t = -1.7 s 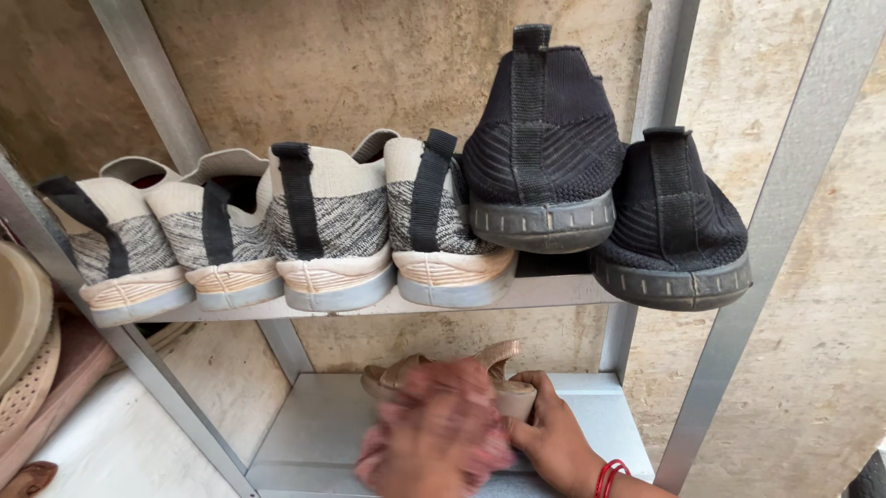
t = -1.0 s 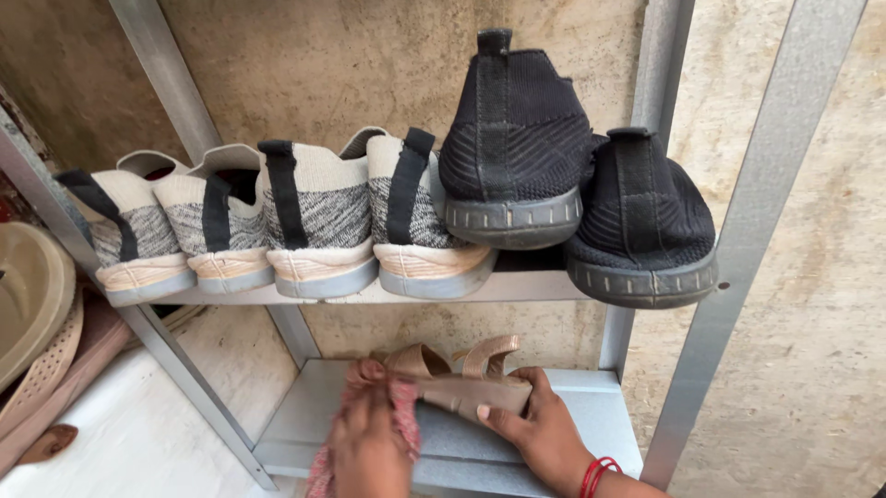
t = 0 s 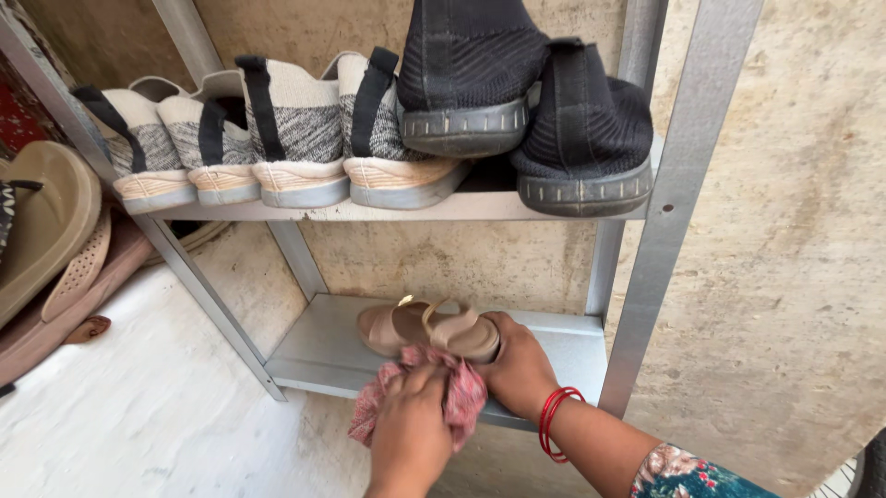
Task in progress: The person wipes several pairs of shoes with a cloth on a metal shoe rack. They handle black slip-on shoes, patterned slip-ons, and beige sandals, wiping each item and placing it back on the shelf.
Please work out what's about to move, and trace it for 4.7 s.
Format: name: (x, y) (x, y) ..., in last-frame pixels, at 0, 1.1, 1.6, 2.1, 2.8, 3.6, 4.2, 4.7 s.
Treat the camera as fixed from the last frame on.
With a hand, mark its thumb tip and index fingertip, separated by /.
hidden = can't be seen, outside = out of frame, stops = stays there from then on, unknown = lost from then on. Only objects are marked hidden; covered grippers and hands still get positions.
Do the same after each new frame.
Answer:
pink patterned cloth: (419, 396) (387, 416) (391, 360) (328, 370) (333, 380) (315, 370) (339, 376) (322, 350)
beige strappy sandal: (429, 332) (411, 343) (458, 347) (414, 363) (408, 363) (398, 348) (396, 338) (401, 339)
left hand: (443, 424)/(443, 370) (364, 407)/(372, 364) (445, 381)/(450, 343) (335, 368)/(327, 336) (339, 372)/(317, 340) (329, 370)/(319, 331) (333, 359)/(330, 328) (323, 354)/(345, 327)
right hand: (461, 365)/(481, 318) (467, 377)/(466, 328) (468, 378)/(465, 322) (457, 397)/(447, 335) (459, 400)/(435, 336) (453, 368)/(436, 323) (438, 335)/(438, 323) (433, 341)/(434, 320)

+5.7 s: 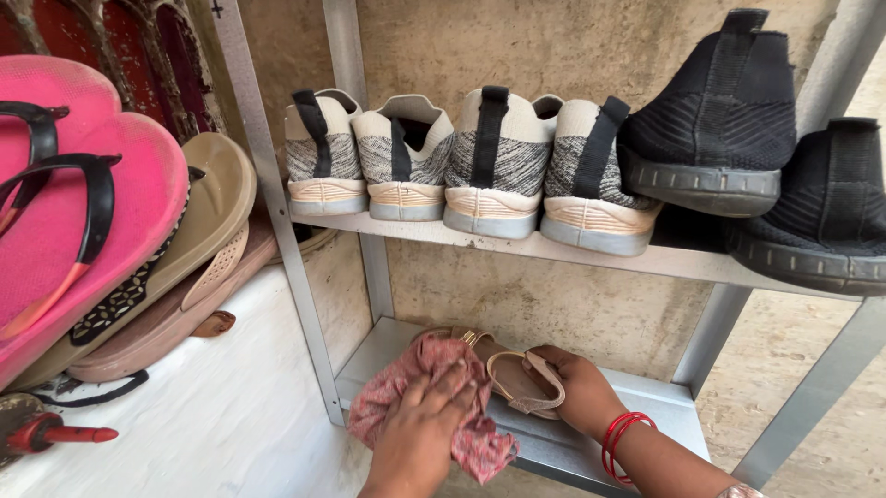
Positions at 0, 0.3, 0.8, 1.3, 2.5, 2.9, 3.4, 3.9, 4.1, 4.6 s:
pink patterned cloth: (429, 401) (446, 422) (408, 377) (404, 384) (403, 387) (410, 373) (385, 309) (400, 347) (435, 369) (418, 374)
beige strappy sandal: (501, 373) (492, 365) (498, 357) (508, 351) (505, 354) (487, 355) (452, 347) stops
left hand: (442, 424)/(468, 387) (447, 443)/(469, 414) (397, 376)/(398, 336) (415, 387)/(417, 348) (418, 381)/(405, 361) (380, 362)/(380, 326) (366, 304)/(364, 279) (429, 307)/(430, 289) (413, 307)/(417, 291) (409, 370)/(400, 338)
right hand: (530, 377)/(523, 361) (529, 377)/(525, 359) (531, 386)/(525, 358) (531, 388)/(528, 357) (531, 386)/(529, 359) (521, 358)/(518, 365) (449, 374)/(447, 325) (439, 330)/(428, 302) (438, 339)/(427, 308) (484, 386)/(505, 314)

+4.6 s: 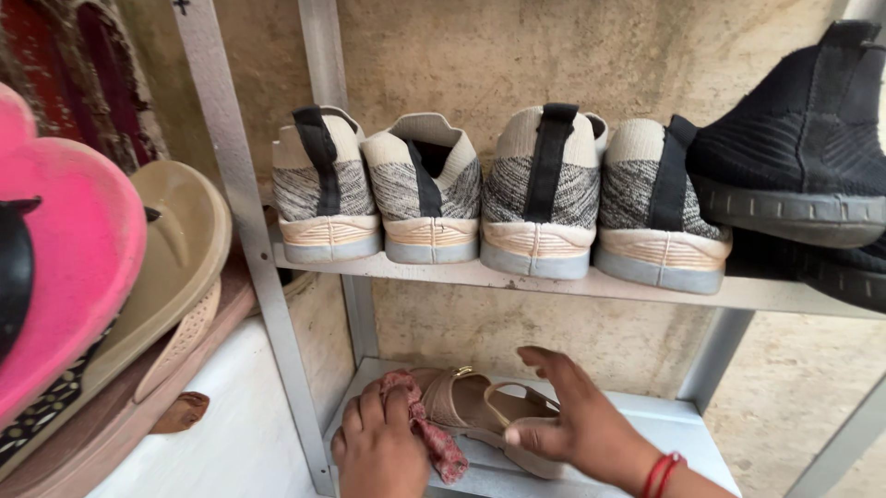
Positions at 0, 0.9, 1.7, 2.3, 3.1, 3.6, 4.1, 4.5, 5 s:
pink patterned cloth: (422, 422) (473, 387) (455, 395) outside (497, 436) (514, 468) (450, 452) (434, 369) (590, 386)
beige strappy sandal: (478, 412) (508, 405) (502, 402) (498, 396) (482, 400) (495, 404) (500, 403) (505, 428) (475, 416)
left hand: (412, 419)/(399, 383) (482, 426)/(480, 371) (444, 418)/(447, 365) outside (504, 468)/(494, 427) outside/(513, 449) (444, 476)/(444, 425) (430, 390)/(441, 340) (593, 410)/(582, 378)
right hand: (509, 434)/(519, 347) (539, 409)/(550, 403) (546, 402)/(549, 399) (547, 409)/(560, 394) (528, 450)/(557, 385) (544, 461)/(555, 383) (552, 457)/(556, 387) (559, 454)/(556, 403) (553, 442)/(556, 372)

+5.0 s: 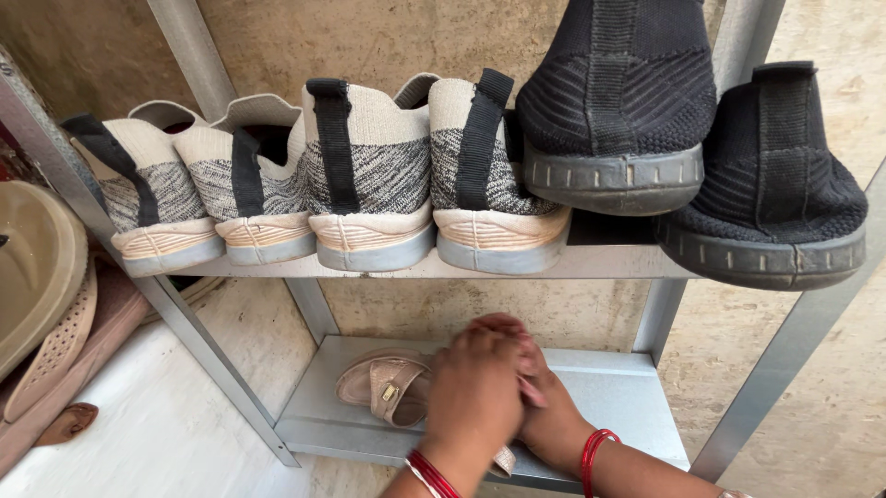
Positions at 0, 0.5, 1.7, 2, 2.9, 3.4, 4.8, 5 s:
pink patterned cloth: (515, 353) (375, 339) (386, 378) (336, 384) (356, 379) (370, 370) (410, 384) (394, 358)
beige strappy sandal: (408, 390) (443, 400) (441, 400) (433, 402) (436, 397) (440, 394) (460, 402) (449, 386)
left hand: (517, 377)/(509, 345) (376, 342)/(374, 318) (364, 386)/(393, 362) (331, 407)/(332, 370) (356, 397)/(357, 348) (359, 390)/(367, 341) (402, 401)/(409, 350) (372, 377)/(383, 314)
right hand: (491, 408)/(485, 341) (489, 428)/(496, 345) (484, 429)/(489, 364) (487, 428)/(491, 362) (487, 426)/(493, 361) (486, 416)/(499, 353) (477, 426)/(508, 349) (464, 403)/(504, 327)

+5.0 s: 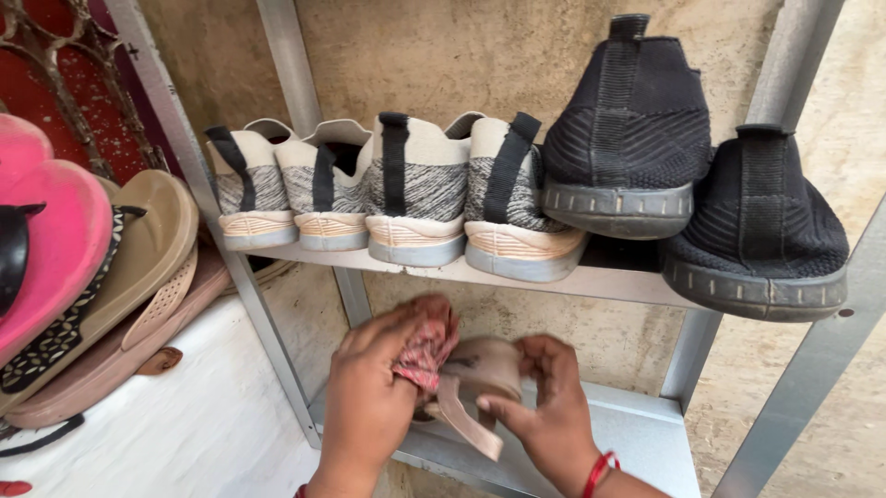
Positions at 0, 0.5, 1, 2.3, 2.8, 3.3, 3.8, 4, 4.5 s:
pink patterned cloth: (424, 349) (370, 373) (332, 334) outside (323, 492) (369, 461) (345, 403) (271, 346) (97, 159)
beige strappy sandal: (468, 383) (402, 352) (394, 383) (348, 400) (302, 415) (320, 391) (355, 359) stops
left hand: (404, 362)/(419, 309) (355, 379)/(371, 340) (328, 349)/(321, 300) (350, 493)/(363, 463) (318, 491)/(314, 451) (364, 477)/(360, 439) (353, 425)/(353, 381) (290, 367)/(260, 306) (128, 171)/(18, 128)
right hand: (481, 405)/(526, 343) (409, 357)/(427, 292) (392, 358)/(412, 315) (365, 446)/(337, 441) (322, 377)/(311, 356) (358, 369)/(382, 341) (342, 371)/(333, 335) (316, 346)/(303, 315) (180, 151)/(166, 96)

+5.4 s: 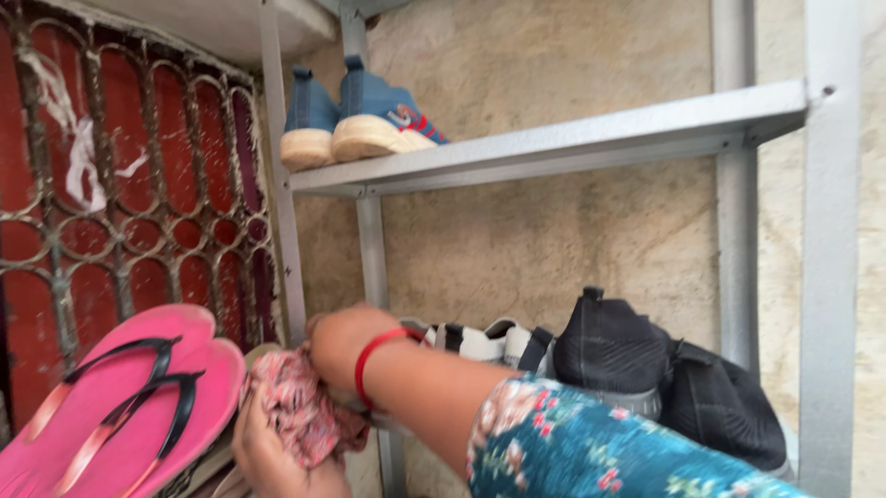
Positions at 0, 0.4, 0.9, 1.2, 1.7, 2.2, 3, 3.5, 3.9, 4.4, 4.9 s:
pink patterned cloth: (302, 405) (304, 407) (331, 386) (349, 356) (408, 359) (435, 357) (353, 372) (384, 373) (377, 389) (343, 378) (389, 421)
pair of grey patterned slip-on shoes: (367, 367) (361, 351) (361, 267) (481, 260) (499, 304) (515, 326) (495, 334) (471, 331) (471, 336) (474, 340) (487, 322)
left hand: (303, 401)/(251, 368) (295, 396)/(249, 362) (327, 386)/(282, 354) (357, 359)/(304, 318) (403, 368)/(401, 363) (460, 373)/(462, 362) (400, 377)/(381, 381) (367, 368)/(353, 315) (388, 392)/(380, 399) (400, 387)/(393, 374) (408, 408)/(408, 393)
right hand: (313, 354)/(319, 343) (313, 321)/(328, 311) (300, 221)/(315, 209) (401, 260)/(410, 246) (426, 287)/(414, 251) (430, 313)/(455, 310) (430, 317)/(438, 312) (421, 319)/(428, 315) (414, 319)/(429, 311) (416, 319)/(430, 315) (423, 287)/(453, 262)

